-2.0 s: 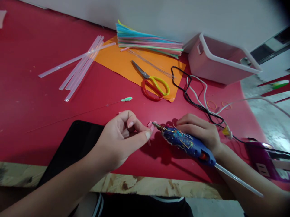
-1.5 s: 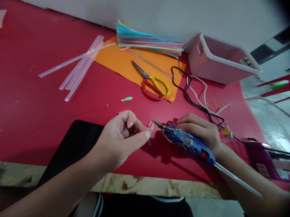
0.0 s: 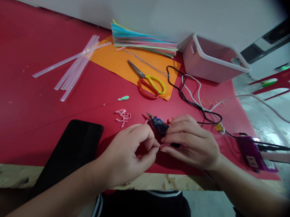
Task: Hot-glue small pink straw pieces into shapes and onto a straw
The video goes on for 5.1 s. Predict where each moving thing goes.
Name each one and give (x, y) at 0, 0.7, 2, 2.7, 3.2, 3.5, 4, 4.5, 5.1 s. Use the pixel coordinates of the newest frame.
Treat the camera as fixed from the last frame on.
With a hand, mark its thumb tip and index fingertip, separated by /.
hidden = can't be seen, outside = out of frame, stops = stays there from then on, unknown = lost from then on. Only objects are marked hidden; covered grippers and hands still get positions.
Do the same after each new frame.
blue hot glue gun: (163, 128) (163, 128) (163, 128) (164, 134) (192, 137) (183, 143) (182, 141) stops
small pink straw piece: (162, 145) (162, 142) (165, 151) (158, 131) (150, 115) stops
left hand: (153, 147)/(145, 150) (151, 145)/(143, 150) (163, 152)/(157, 156) (146, 137)/(150, 139) (146, 121)/(145, 124) (147, 123)/(146, 125) (147, 125)/(146, 127) stops
right hand: (160, 148)/(163, 143) (167, 143)/(167, 141) (174, 144)/(172, 153) (185, 132)/(165, 118) (178, 132)/(178, 129) (173, 139)/(172, 133) (174, 135)/(172, 133) stops

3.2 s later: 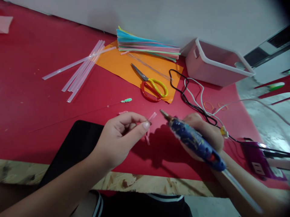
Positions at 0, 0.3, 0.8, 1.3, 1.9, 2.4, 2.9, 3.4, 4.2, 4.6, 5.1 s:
blue hot glue gun: (194, 140) (185, 146) (184, 144) (184, 144) (184, 143) (185, 141) (187, 140) (195, 134) (184, 144) (185, 142) (185, 139)
right hand: (180, 134)/(180, 132) (175, 141)/(174, 135) (176, 138)/(174, 135) (176, 138)/(173, 135) (175, 137)/(173, 135) (174, 137)/(173, 134) (175, 135)/(175, 133) (178, 133)/(179, 127) (172, 147)/(171, 135) (174, 142)/(173, 135) (173, 139)/(174, 133)

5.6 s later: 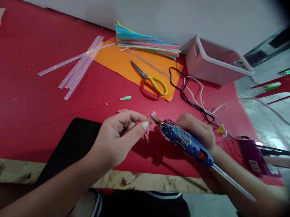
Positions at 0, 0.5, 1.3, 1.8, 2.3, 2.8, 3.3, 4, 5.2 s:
blue hot glue gun: (184, 140) (185, 139) (186, 139) (186, 138) (187, 138) (188, 138) (186, 142) (189, 140) (191, 139)

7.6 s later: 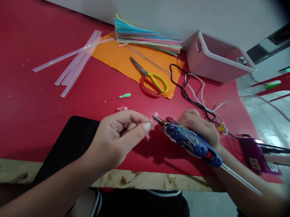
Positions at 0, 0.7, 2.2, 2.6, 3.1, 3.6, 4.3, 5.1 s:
blue hot glue gun: (191, 141) hidden (193, 139) (184, 125) (166, 122) stops
small pink straw piece: (154, 117) (154, 116) (153, 118) (154, 116) (168, 140) (173, 149) (170, 146) (166, 146)
left hand: (149, 127)/(151, 130) (149, 127)/(151, 129) (150, 124)/(152, 128) (147, 127)/(148, 129) (156, 144)/(159, 148) (161, 153)/(164, 157) (160, 150)/(163, 153) (161, 146)/(159, 157)

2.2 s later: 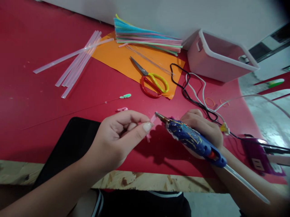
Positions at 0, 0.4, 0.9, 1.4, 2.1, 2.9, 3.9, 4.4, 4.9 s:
blue hot glue gun: (194, 140) (185, 125) (166, 123) (166, 123) (166, 123) (166, 123) (169, 121) (192, 139) (189, 143)
small pink straw piece: (154, 119) (154, 117) (169, 141) (174, 150) (171, 147) (167, 147) (164, 139) (153, 117) (155, 119)
left hand: (150, 125)/(152, 129) (147, 128)/(149, 130) (157, 145)/(160, 149) (162, 154)/(165, 158) (160, 151)/(164, 154) (162, 147)/(159, 158) (153, 142)/(154, 152) (151, 125)/(152, 130) (150, 129)/(150, 137)
right hand: (179, 135)/(178, 135) (178, 129)/(177, 123) (191, 131)/(185, 122) (170, 153)/(172, 146) (174, 146)/(174, 145) (177, 142)/(171, 147) (183, 127)/(174, 116) (180, 134)/(182, 130) (179, 138)/(177, 132)

